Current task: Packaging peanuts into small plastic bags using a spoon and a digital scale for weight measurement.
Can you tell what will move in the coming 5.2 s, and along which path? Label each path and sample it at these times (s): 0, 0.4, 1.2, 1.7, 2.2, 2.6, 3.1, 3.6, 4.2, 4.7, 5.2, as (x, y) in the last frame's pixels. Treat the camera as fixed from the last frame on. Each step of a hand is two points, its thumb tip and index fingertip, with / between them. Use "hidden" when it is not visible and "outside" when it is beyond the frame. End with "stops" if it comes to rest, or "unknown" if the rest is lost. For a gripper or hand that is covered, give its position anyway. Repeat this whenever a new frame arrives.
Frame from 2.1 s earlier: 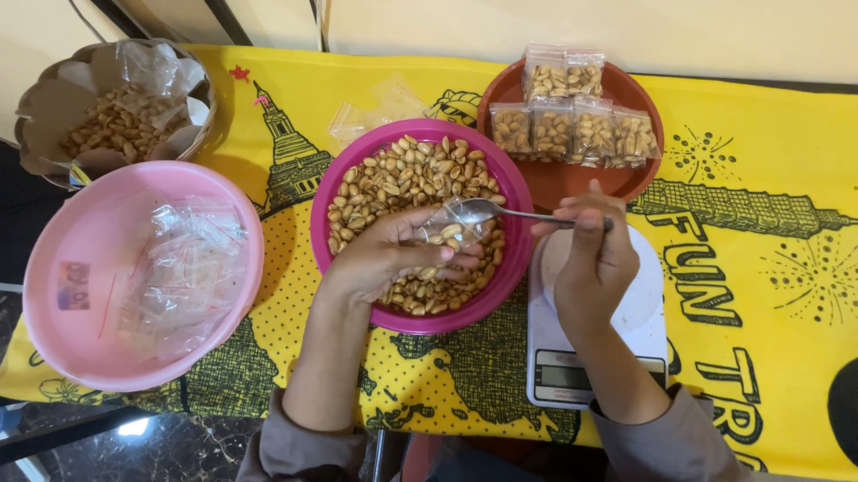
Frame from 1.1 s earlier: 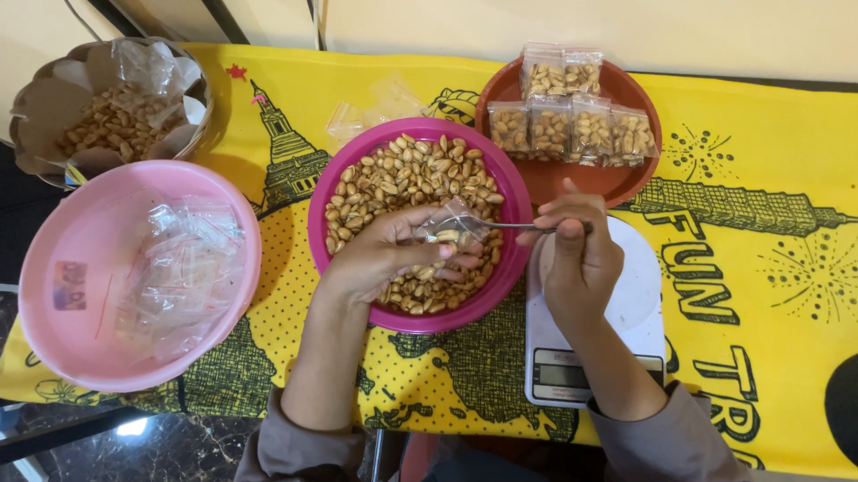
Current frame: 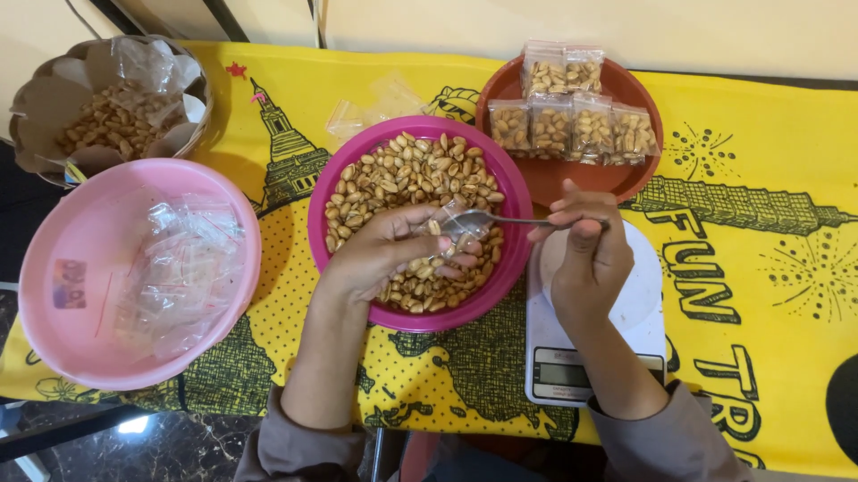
metal spoon: (520, 221) (522, 220) (526, 220) (527, 231) (522, 235) (538, 224) (532, 230) (529, 205) (486, 239) (488, 230) (473, 245)
small clear plastic bag of peanuts: (442, 237) (442, 238) (443, 244) (445, 255) (444, 257) (444, 245) (441, 242) (410, 201) (384, 198) (384, 204) (377, 201)
left hand: (453, 237)/(471, 211) (449, 214)/(473, 206) (451, 228)/(474, 211) (452, 235)/(472, 223) (445, 245)/(467, 233) (456, 261)/(471, 228) (453, 261)/(468, 230) (404, 196)/(419, 180) (341, 162)/(382, 142) (351, 168)/(391, 153) (339, 165)/(380, 158)
right hand: (592, 228)/(548, 223) (600, 224)/(556, 221) (613, 223)/(567, 220) (608, 224)/(559, 226) (602, 227)/(552, 230) (637, 225)/(590, 218) (622, 230)/(571, 226) (598, 195)/(566, 197) (515, 206)/(504, 229) (514, 209)/(507, 224) (501, 214)/(488, 232)

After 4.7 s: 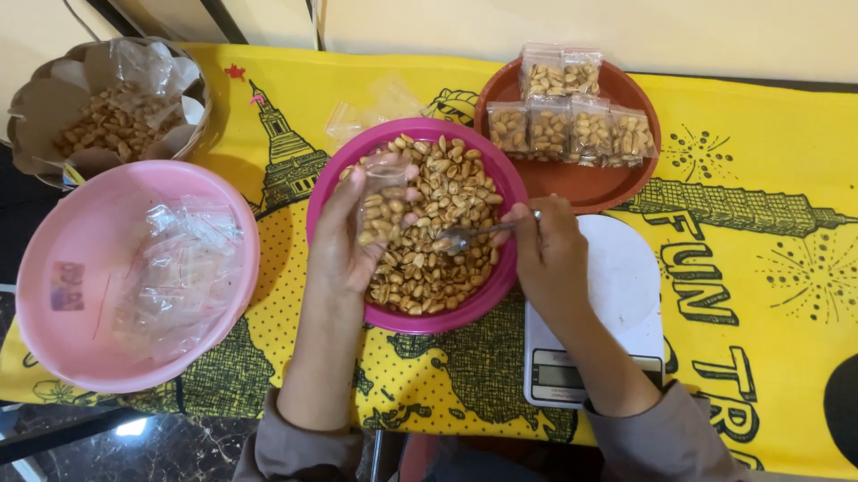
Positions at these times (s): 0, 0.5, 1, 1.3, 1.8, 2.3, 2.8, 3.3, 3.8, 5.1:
metal spoon: (488, 229) (473, 245) (476, 243) (468, 249) (470, 251) (473, 254) (463, 259) (470, 254) (532, 219) (504, 224)
small clear plastic bag of peanuts: (383, 204) (376, 200) (375, 200) (377, 199) (378, 203) (378, 204) (378, 205) (379, 206) (411, 226) (440, 236)
left hand: (350, 168)/(390, 152) (339, 165)/(380, 157) (342, 163)/(372, 160) (344, 168)/(369, 164) (348, 167)/(373, 162) (353, 168)/(376, 164) (355, 169)/(378, 162) (355, 169)/(380, 162) (403, 184)/(427, 191) (445, 242)/(461, 219)
right hand: (514, 208)/(507, 223) (501, 213)/(488, 231) (514, 210)/(500, 228) (488, 223)/(479, 240) (510, 210)/(493, 232) (507, 211)/(493, 230) (490, 226)/(477, 247) (503, 218)/(487, 239) (600, 184)/(568, 205) (561, 219)/(532, 220)

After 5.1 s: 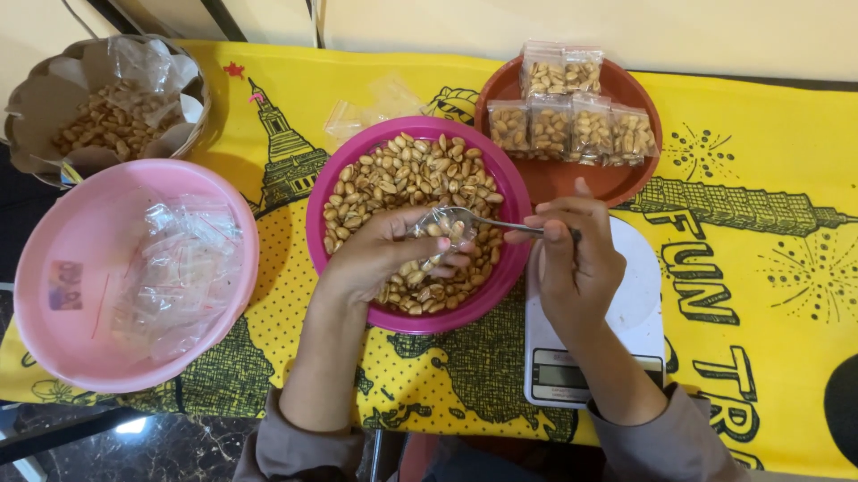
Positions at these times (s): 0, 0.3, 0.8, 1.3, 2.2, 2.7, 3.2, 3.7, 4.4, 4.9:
metal spoon: (504, 225) (501, 229) (515, 222) (530, 211) (520, 229) (520, 231) (520, 231) (513, 228) (514, 231) (520, 234)
right hand: (561, 219)/(532, 221) (548, 223)/(523, 226) (578, 223)/(538, 226) (604, 217)/(555, 221) (596, 231)/(545, 233) (592, 233)/(545, 233) (592, 241)/(547, 232) (577, 245)/(541, 234) (580, 254)/(541, 236) (592, 254)/(548, 236)

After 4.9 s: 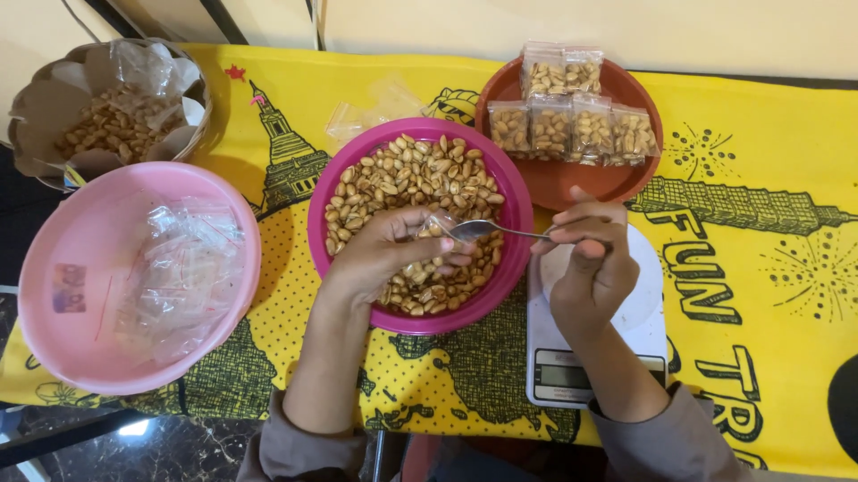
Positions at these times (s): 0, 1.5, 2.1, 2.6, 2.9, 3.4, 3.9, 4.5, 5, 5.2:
metal spoon: (520, 234) (488, 228) (473, 241) (510, 225) (539, 207) (514, 219) (518, 219) (515, 210) (679, 259) (721, 300)
small clear plastic bag of peanuts: (434, 241) (400, 211) (400, 215) (406, 221) (426, 238) (432, 241) (433, 241) (428, 234) (470, 274) (559, 320)
left hand: (448, 242)/(458, 231) (363, 170)/(402, 181) (366, 170)/(396, 187) (384, 177)/(411, 190) (417, 196)/(440, 216) (420, 199)/(449, 221) (420, 201)/(446, 219) (425, 213)/(439, 217) (494, 269)/(500, 261) (602, 336)/(602, 327)
right hand: (593, 253)/(549, 236) (516, 210)/(508, 222) (500, 213)/(492, 230) (562, 197)/(544, 212) (604, 185)/(577, 200) (570, 211)/(545, 221) (570, 215)/(539, 225) (554, 216)/(535, 215) (749, 280)/(723, 268) (794, 322)/(768, 314)

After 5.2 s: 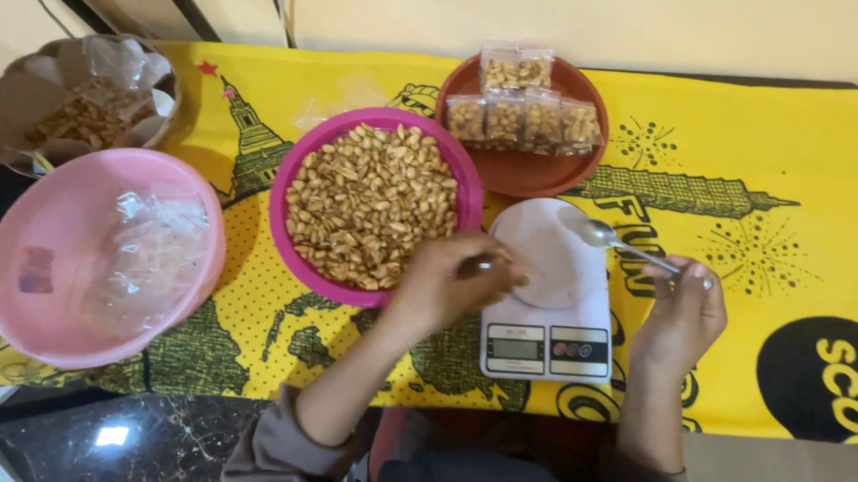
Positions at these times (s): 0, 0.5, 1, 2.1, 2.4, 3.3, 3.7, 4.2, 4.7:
metal spoon: (641, 253) (657, 265) (650, 253) (628, 422) hidden hidden hidden hidden (610, 465)
small clear plastic bag of peanuts: (485, 265) (566, 248) (553, 236) (543, 231) (546, 232) (541, 229) (541, 230) (540, 230) (551, 237)
left hand: (520, 276)/(523, 271) (577, 253)/(581, 212) (534, 236)/(529, 240) (547, 245)/(542, 206) (549, 249)/(545, 209) (544, 245)/(537, 204) (544, 246)/(537, 207) (543, 246)/(539, 208) (547, 256)/(553, 215)
right hand: (698, 267)/(678, 262) (723, 285)/(698, 278) (721, 272)/(693, 267) (604, 335)/(589, 330) (552, 374)/(558, 335) (535, 393)/(536, 349) (541, 387)/(539, 344) (548, 385)/(550, 342) (584, 376)/(590, 342)

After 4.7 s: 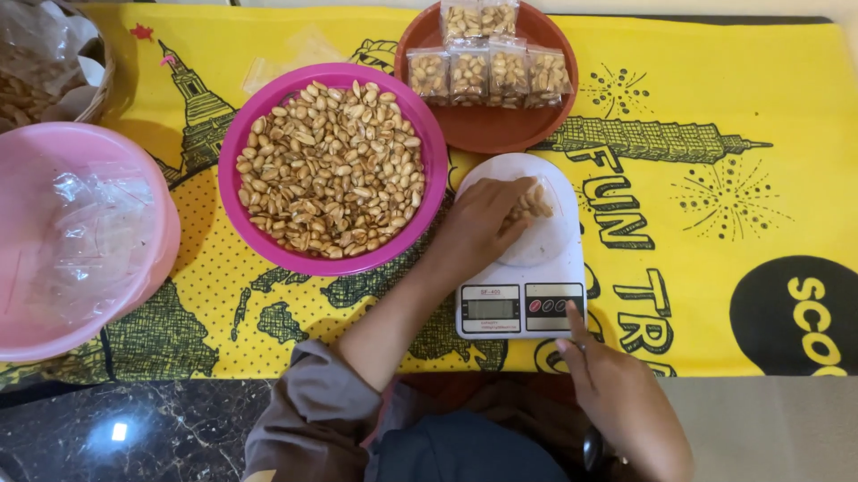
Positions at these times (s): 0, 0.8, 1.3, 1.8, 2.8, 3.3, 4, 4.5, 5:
metal spoon: (590, 435) (655, 323) (621, 208) (622, 211) (618, 209) (617, 213) (600, 211) (593, 211) (602, 212)
right hand: (564, 348)/(571, 313) (703, 317)/(695, 290) (679, 202)/(639, 208) (680, 211)/(641, 215) (673, 218)/(638, 213) (674, 216)/(635, 217) (649, 207)/(620, 215) (648, 208)/(620, 215) (659, 210)/(630, 218)

